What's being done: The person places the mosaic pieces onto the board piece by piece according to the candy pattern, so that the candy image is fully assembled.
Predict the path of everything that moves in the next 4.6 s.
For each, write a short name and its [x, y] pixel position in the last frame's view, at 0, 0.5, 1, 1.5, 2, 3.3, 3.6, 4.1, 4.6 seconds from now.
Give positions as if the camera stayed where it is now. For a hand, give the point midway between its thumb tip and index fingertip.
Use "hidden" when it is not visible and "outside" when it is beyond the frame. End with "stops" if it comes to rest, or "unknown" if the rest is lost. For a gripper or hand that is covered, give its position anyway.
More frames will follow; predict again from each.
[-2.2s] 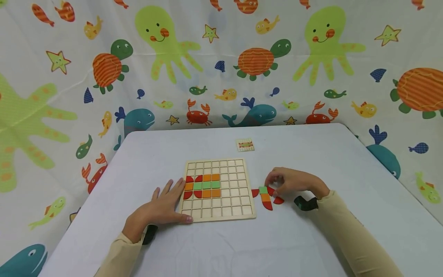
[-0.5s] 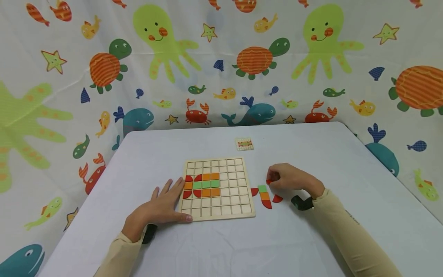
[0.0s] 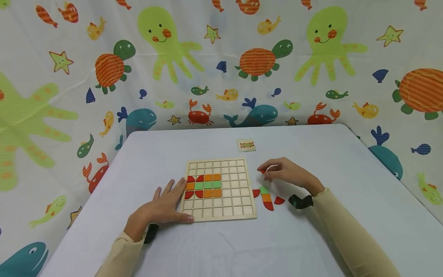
red quarter-circle tile: [263, 171] [250, 164] [238, 166] [229, 171] [227, 174] [225, 177] stops
right hand: [258, 173] [246, 163] [234, 166] [226, 170] [222, 173] [221, 177] [221, 177] [224, 171] [235, 169]

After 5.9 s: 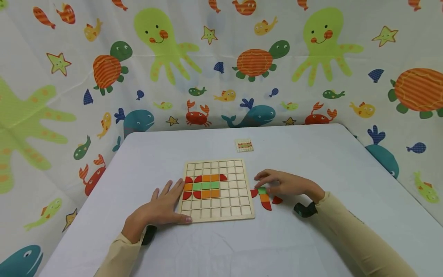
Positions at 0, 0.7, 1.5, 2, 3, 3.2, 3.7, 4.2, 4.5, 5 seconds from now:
green square tile: [262, 191] [264, 188] [258, 181] [247, 180] [229, 180] [226, 181] [224, 184] stops
right hand: [258, 192] [261, 190] [255, 179] [244, 178] [226, 179] [223, 179] [221, 182] stops

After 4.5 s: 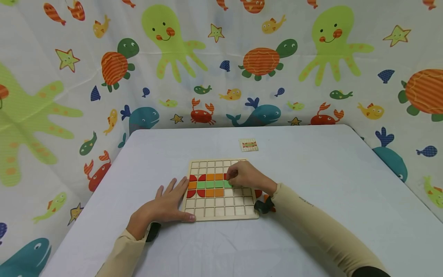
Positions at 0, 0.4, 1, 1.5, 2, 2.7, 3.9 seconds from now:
red quarter-circle tile: [258, 193] [258, 193] [258, 193] [258, 193] [258, 193] [259, 190] [251, 180]
right hand: [224, 183] [224, 183] [231, 180] [244, 184] [251, 191] [254, 192] [247, 179]

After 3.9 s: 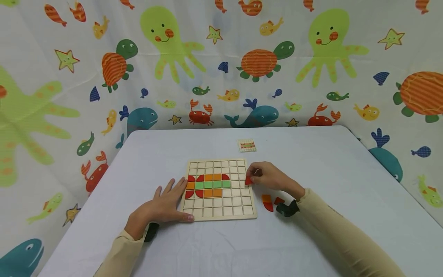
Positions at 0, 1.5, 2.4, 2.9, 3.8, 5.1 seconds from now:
red quarter-circle tile: [248, 181] [227, 192] stops
right hand: [245, 180] [224, 190] [221, 191] [223, 188] [253, 186] [274, 201]

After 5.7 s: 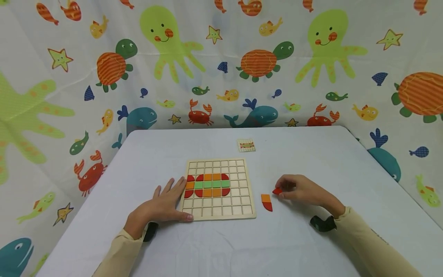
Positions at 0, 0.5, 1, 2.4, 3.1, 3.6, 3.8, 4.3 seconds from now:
red quarter-circle tile: [278, 191] [274, 186] [270, 179] [250, 171] [239, 171] [236, 173] stops
right hand: [274, 194] [270, 188] [267, 181] [246, 169] [235, 169] [232, 172] stops

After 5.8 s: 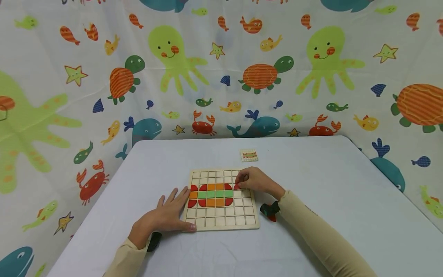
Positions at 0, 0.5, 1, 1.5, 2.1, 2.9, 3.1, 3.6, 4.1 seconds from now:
orange square tile: [269, 208] [269, 208] [269, 208] [269, 208] [269, 208] [269, 207] [268, 205] [268, 203] [268, 198]
right hand: [233, 185] [234, 184] [238, 184] [253, 188] [263, 201] [263, 207] [263, 205] [263, 205] [263, 198]

